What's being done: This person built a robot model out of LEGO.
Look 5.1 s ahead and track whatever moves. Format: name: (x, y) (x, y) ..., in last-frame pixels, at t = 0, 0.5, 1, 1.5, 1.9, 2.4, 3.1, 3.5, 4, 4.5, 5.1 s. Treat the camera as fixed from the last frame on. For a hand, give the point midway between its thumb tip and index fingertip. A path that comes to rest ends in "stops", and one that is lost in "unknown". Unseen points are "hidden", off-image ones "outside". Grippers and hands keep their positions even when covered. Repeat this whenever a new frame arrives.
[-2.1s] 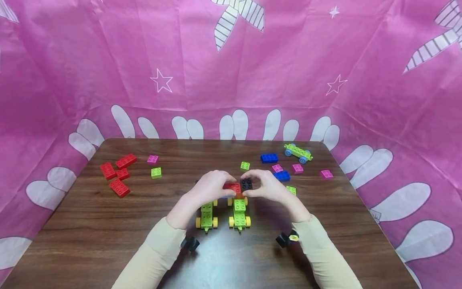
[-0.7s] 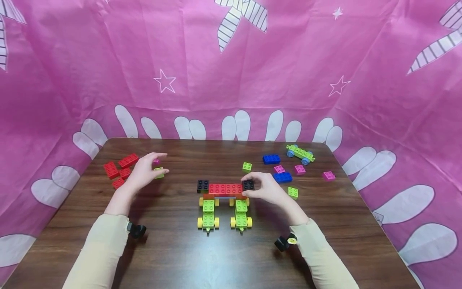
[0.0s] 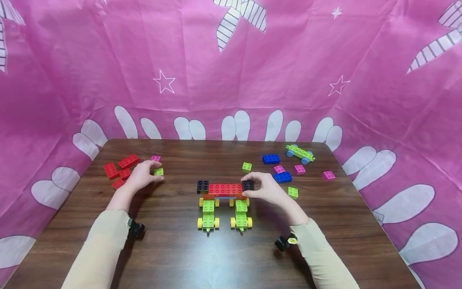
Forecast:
lime green square brick: (159, 172) (159, 172) (159, 172) (162, 172) (169, 168) (186, 165) (209, 173) (215, 180) (217, 185) stops
left hand: (164, 172) (164, 173) (164, 173) (167, 172) (175, 168) (193, 166) (217, 175) (223, 181) (226, 187) stops

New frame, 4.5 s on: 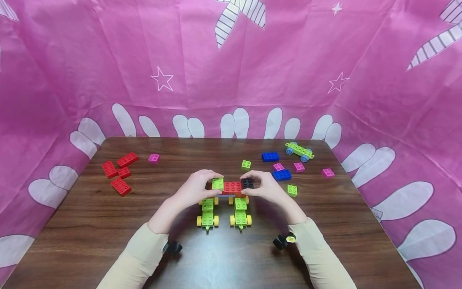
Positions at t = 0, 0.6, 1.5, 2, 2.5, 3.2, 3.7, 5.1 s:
right hand: (245, 186) (245, 185) (245, 186) (245, 185) (244, 185) (244, 185) (244, 185) (228, 183)

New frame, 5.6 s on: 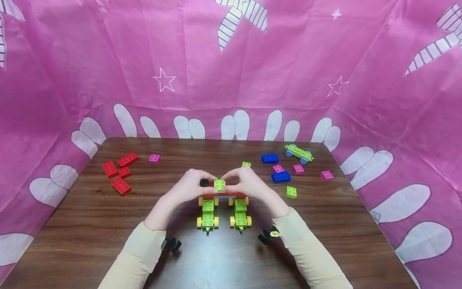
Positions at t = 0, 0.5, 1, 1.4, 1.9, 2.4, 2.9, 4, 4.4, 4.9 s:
right hand: (225, 187) (225, 186) (225, 187) (225, 186) (225, 187) (228, 181) (250, 158) (248, 166) stops

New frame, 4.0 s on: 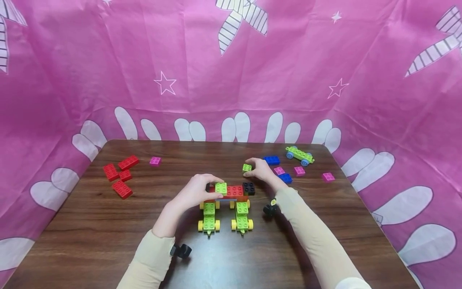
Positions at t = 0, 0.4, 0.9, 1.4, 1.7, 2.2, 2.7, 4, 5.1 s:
lime green square brick: (247, 168) (247, 168) (247, 165) (240, 168) (236, 177) (235, 185) (233, 187) stops
right hand: (249, 168) (249, 168) (249, 165) (241, 168) (236, 179) (234, 188) stops

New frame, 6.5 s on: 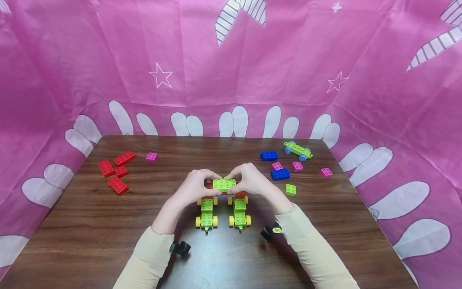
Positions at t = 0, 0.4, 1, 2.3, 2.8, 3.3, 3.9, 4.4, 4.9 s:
right hand: (229, 188) (229, 188) (229, 188) (230, 187) (245, 171) (283, 162) (289, 169) (286, 173) (286, 174)

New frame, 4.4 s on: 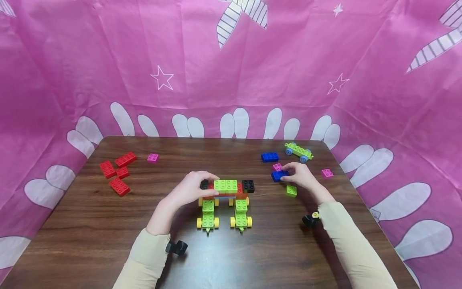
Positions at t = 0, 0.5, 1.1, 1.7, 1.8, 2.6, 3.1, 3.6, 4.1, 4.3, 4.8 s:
blue rectangular brick: (280, 176) (280, 176) (279, 177) (278, 178) (278, 178) (273, 180) (270, 177) (261, 167) (242, 166) (235, 169) (226, 178)
right hand: (287, 174) (287, 175) (285, 177) (283, 178) (283, 179) (276, 182) (273, 178) (263, 168) (243, 168) (236, 171) (227, 181)

